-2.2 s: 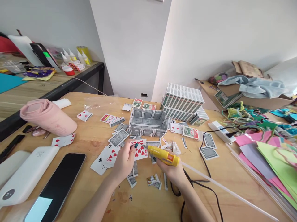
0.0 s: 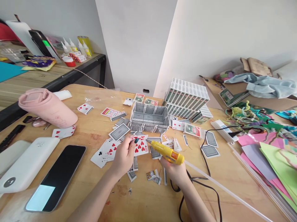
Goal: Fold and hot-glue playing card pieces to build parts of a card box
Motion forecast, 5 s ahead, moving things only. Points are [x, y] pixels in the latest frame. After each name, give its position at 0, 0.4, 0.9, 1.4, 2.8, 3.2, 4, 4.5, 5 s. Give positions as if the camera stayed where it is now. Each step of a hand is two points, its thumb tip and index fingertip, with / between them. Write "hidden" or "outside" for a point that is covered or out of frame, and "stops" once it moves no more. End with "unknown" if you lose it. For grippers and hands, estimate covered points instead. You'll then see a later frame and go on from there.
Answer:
yellow hot glue gun: [168, 153] [182, 144] [193, 136] [189, 140] stops
small face-card strip: [151, 175] [151, 175] [151, 175] [151, 175] [151, 175] [151, 175] [151, 175] [150, 176] [156, 159]
narrow gray-backed card scrap: hidden [165, 150] [165, 150] [165, 150] [164, 146] [170, 146] [169, 142] stops
left hand: [135, 141]/[137, 143] [133, 140]/[132, 146] [131, 138]/[129, 145] [132, 139]/[130, 146] [137, 142]/[133, 149] [134, 140]/[133, 145] [134, 140]/[133, 145] [135, 141]/[132, 148] [139, 143]/[135, 150]
right hand: [164, 160]/[169, 161] [173, 148]/[177, 151] [190, 141]/[187, 140] [189, 141]/[192, 153] [172, 144]/[170, 146] [178, 142]/[176, 146] [158, 174]/[155, 169] [156, 175]/[153, 174] [158, 160]/[157, 158]

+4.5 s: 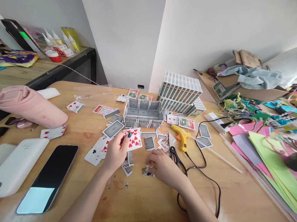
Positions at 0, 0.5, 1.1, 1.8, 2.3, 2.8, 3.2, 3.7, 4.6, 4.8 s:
ten of hearts card piece: [134, 139] [137, 142] [143, 149] [143, 149] [143, 149] [143, 150] [143, 150] [144, 151] [146, 154] [145, 155]
small face-card strip: [146, 170] [150, 154] [151, 146] [152, 147] [151, 146] [152, 147] stops
left hand: [129, 137]/[126, 144] [132, 139]/[129, 147] [138, 144]/[133, 153] [138, 145]/[137, 152] [138, 145]/[135, 154] [138, 145]/[134, 155] [139, 146]/[134, 155] [139, 146]/[138, 154] [139, 147]/[145, 147] [141, 148]/[146, 148]
right hand: [151, 169]/[148, 168] [152, 154]/[151, 152] [155, 147]/[156, 149] [156, 146]/[157, 150] [156, 146]/[157, 150] [156, 147]/[157, 150] [156, 146]/[157, 149] [156, 147]/[158, 150] stops

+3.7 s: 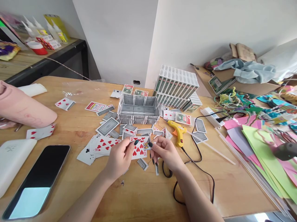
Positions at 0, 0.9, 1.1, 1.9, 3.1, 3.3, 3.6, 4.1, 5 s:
ten of hearts card piece: [139, 148] [141, 151] [140, 152] [142, 159] [139, 154] [139, 153] [143, 155] [142, 156] [125, 138]
small face-card strip: [147, 144] [147, 146] [147, 146] [146, 150] [140, 138] [139, 138] [139, 138] [138, 139] [112, 129]
left hand: [133, 144]/[132, 152] [134, 145]/[141, 144] [136, 146]/[141, 146] [142, 152]/[144, 153] [138, 146]/[135, 152] [137, 145]/[135, 151] [141, 146]/[132, 155] [137, 147]/[130, 157] [116, 138]/[110, 149]
right hand: [151, 143]/[153, 147] [152, 143]/[155, 147] [153, 144]/[155, 147] [150, 150]/[148, 154] [143, 151]/[144, 154] [144, 149]/[145, 157] [146, 149]/[148, 156] [145, 150]/[146, 158] [149, 141]/[146, 147]

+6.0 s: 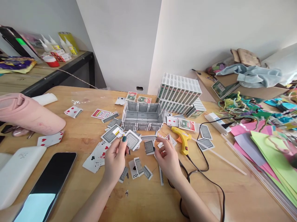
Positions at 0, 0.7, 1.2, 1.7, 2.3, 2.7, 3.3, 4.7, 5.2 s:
ten of hearts card piece: [133, 140] [135, 142] [135, 144] [134, 147] [143, 161] [144, 159] [140, 157] [137, 159] [140, 158]
small face-card strip: [118, 132] [126, 134] [128, 133] [137, 135] [148, 149] hidden hidden hidden [149, 147]
gray-backed half card: [149, 147] [149, 148] [153, 146] [156, 146] [158, 141] [153, 146] [153, 147] [149, 151] [150, 145]
left hand: [125, 141]/[124, 152] [129, 142]/[127, 144] [130, 142]/[129, 142] [131, 144]/[132, 144] [141, 156]/[142, 162] [140, 154]/[142, 158] [141, 150]/[143, 151] [143, 159]/[147, 145] [140, 149]/[143, 144]
right hand: [158, 150]/[156, 141] [155, 150]/[155, 143] [158, 146]/[158, 149] [158, 148]/[157, 147] [163, 143]/[161, 146] [157, 148]/[156, 152] [154, 151]/[155, 154] [154, 149]/[148, 142] [156, 148]/[147, 144]

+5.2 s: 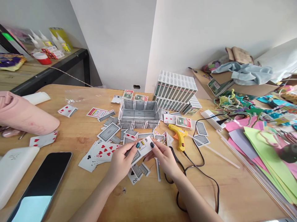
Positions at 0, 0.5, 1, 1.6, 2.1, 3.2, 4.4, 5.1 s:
yellow hot glue gun: [179, 133] [178, 132] [179, 132] [184, 127] [177, 132] [168, 135] stops
ten of hearts card piece: [136, 156] [133, 154] [133, 153] [131, 147] [133, 147] stops
small face-card strip: [146, 145] [144, 144] [139, 141] [139, 145] [144, 141] stops
gray-backed half card: [147, 142] [141, 136] [137, 133] [144, 135] stops
left hand: [137, 147]/[140, 142] [133, 145]/[135, 144] [135, 145]/[134, 142] [136, 147]/[135, 144] [133, 148]/[137, 146] stops
right hand: [152, 145]/[144, 142] [184, 133]/[187, 134] [180, 137]/[182, 141] [188, 130]/[185, 137] [172, 138]/[179, 143] [169, 141]/[177, 147] stops

